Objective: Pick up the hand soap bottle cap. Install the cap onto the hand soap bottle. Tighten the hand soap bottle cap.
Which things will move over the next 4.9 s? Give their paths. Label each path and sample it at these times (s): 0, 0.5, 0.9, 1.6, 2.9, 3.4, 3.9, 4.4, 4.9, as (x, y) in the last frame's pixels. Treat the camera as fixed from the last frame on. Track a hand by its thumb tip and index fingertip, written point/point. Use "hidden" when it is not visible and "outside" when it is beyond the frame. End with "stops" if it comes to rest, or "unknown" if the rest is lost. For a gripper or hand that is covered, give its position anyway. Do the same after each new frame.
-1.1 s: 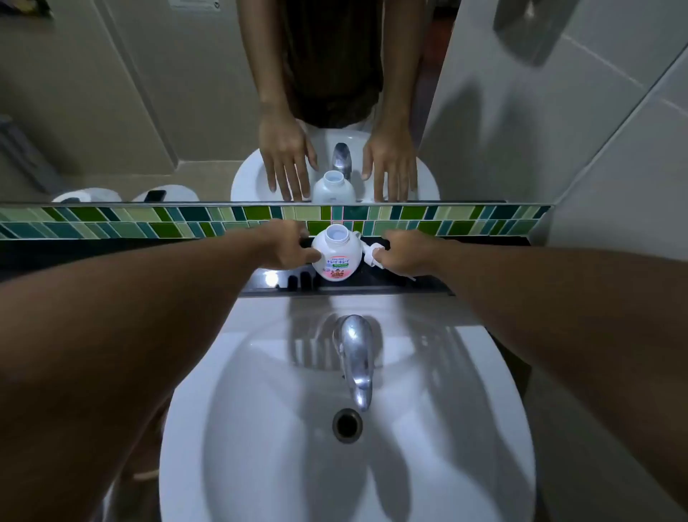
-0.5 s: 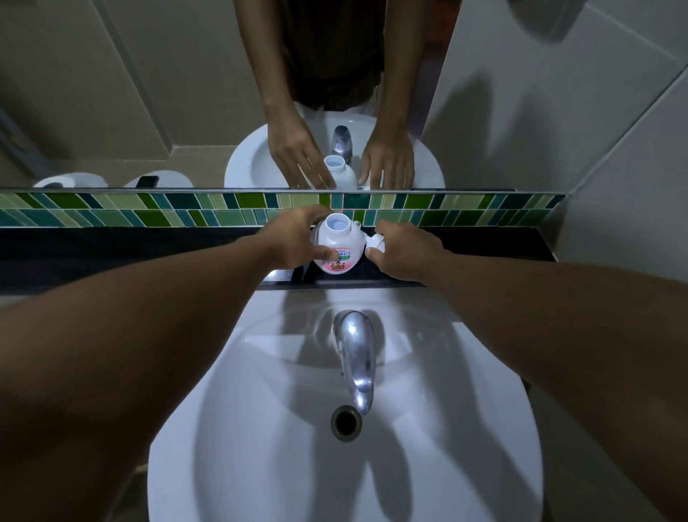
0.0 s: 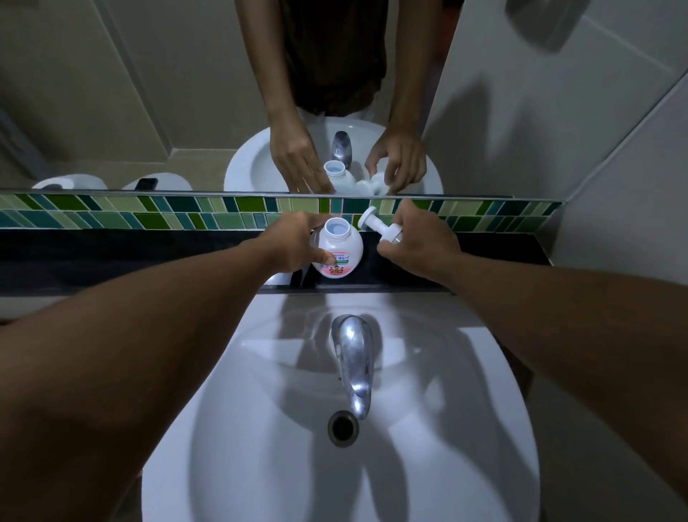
white soap pump cap: (384, 228) (337, 128) (319, 135) (341, 213) stops
left hand: (333, 263)/(335, 221) (334, 263)/(335, 224) (335, 262)/(336, 225) (334, 260)/(335, 229) (334, 263)/(338, 230) (331, 264)/(333, 240) (333, 267)/(336, 235) stops
right hand: (383, 243)/(401, 228) (335, 153)/(340, 125) (313, 157)/(319, 134) (336, 238)/(346, 220) (324, 238)/(326, 215) (307, 234)/(349, 219) (337, 232)/(334, 219) (315, 239)/(346, 191) (307, 229)/(334, 211)

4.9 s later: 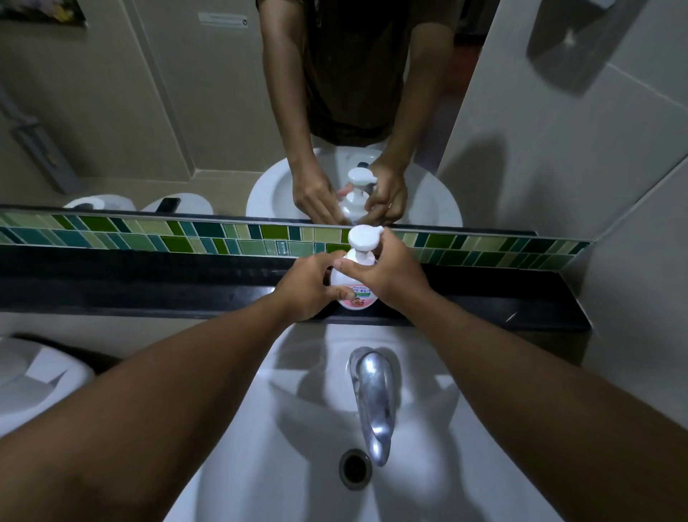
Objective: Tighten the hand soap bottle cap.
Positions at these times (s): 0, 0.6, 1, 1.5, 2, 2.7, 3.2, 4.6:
right hand: (332, 261)/(357, 243) (363, 266)/(364, 257) (333, 261)/(377, 261) (357, 271)/(361, 259) (347, 262)/(364, 249) (359, 250)/(363, 224) (356, 245)/(361, 226) (376, 281)/(381, 253)

